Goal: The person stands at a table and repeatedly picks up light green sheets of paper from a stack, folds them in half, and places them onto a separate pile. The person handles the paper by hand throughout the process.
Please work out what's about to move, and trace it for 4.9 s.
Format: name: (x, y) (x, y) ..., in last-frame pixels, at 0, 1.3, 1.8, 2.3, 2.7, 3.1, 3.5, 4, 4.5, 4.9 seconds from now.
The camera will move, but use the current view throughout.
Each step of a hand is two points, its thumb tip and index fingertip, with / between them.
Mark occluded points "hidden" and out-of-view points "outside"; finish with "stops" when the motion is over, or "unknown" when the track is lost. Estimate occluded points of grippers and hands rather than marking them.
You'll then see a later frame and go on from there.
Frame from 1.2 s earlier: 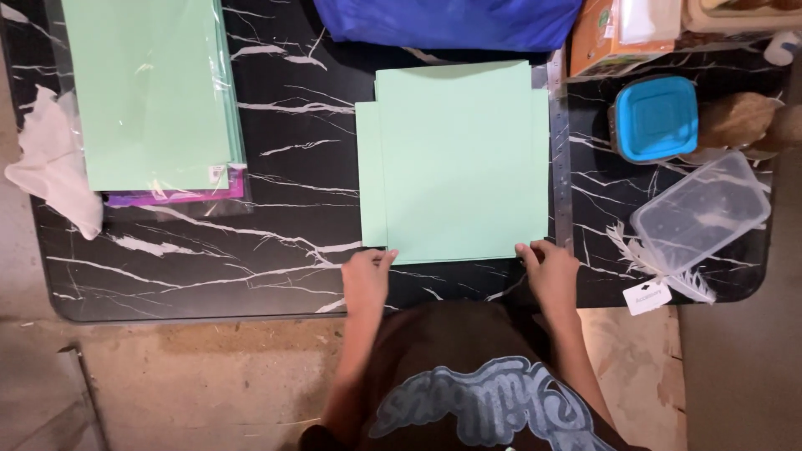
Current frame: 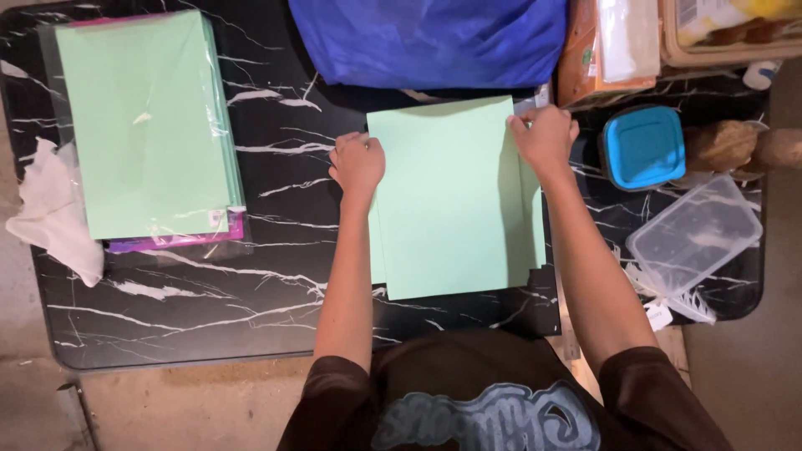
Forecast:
light green paper sheet: (449, 197) (370, 262) stops
light green paper sheet: (144, 125) (144, 125) (144, 125) (144, 125) (144, 125) (144, 125) (132, 201) outside (287, 203) (297, 214)
left hand: (373, 142)/(371, 136) (423, 127)/(409, 109) (457, 125)/(441, 121) (448, 131)/(441, 102) (365, 210)/(359, 179) (231, 200)/(237, 206) (233, 206)/(241, 206) (59, 371)/(67, 337) (356, 242)/(357, 214) (301, 275)/(310, 250)
right hand: (509, 119)/(518, 121) (532, 242)/(537, 240) (450, 300)/(434, 304) (475, 442)/(467, 417) outside (297, 331)/(271, 331) (342, 309)/(320, 306) (405, 334)/(412, 335) (352, 268)/(378, 258) (403, 213)/(420, 192)

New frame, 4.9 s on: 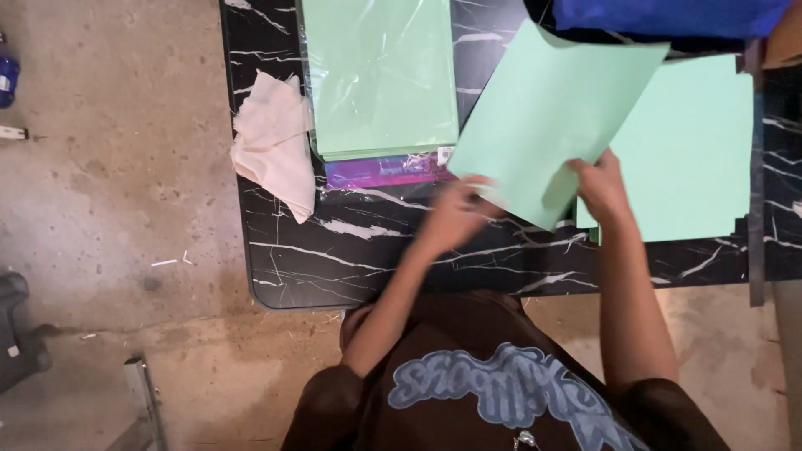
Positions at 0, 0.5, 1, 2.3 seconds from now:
light green paper sheet: (554, 123) (557, 144) (570, 146) (535, 173)
light green paper sheet: (381, 63) (389, 70) (397, 109) (549, 182)
left hand: (501, 203)/(491, 186) (364, 142)/(367, 157) (331, 194)/(342, 198) (549, 277)/(559, 246)
right hand: (571, 161)/(575, 148) (581, 173)/(586, 168) (596, 185)/(602, 162) (581, 207)/(577, 206)

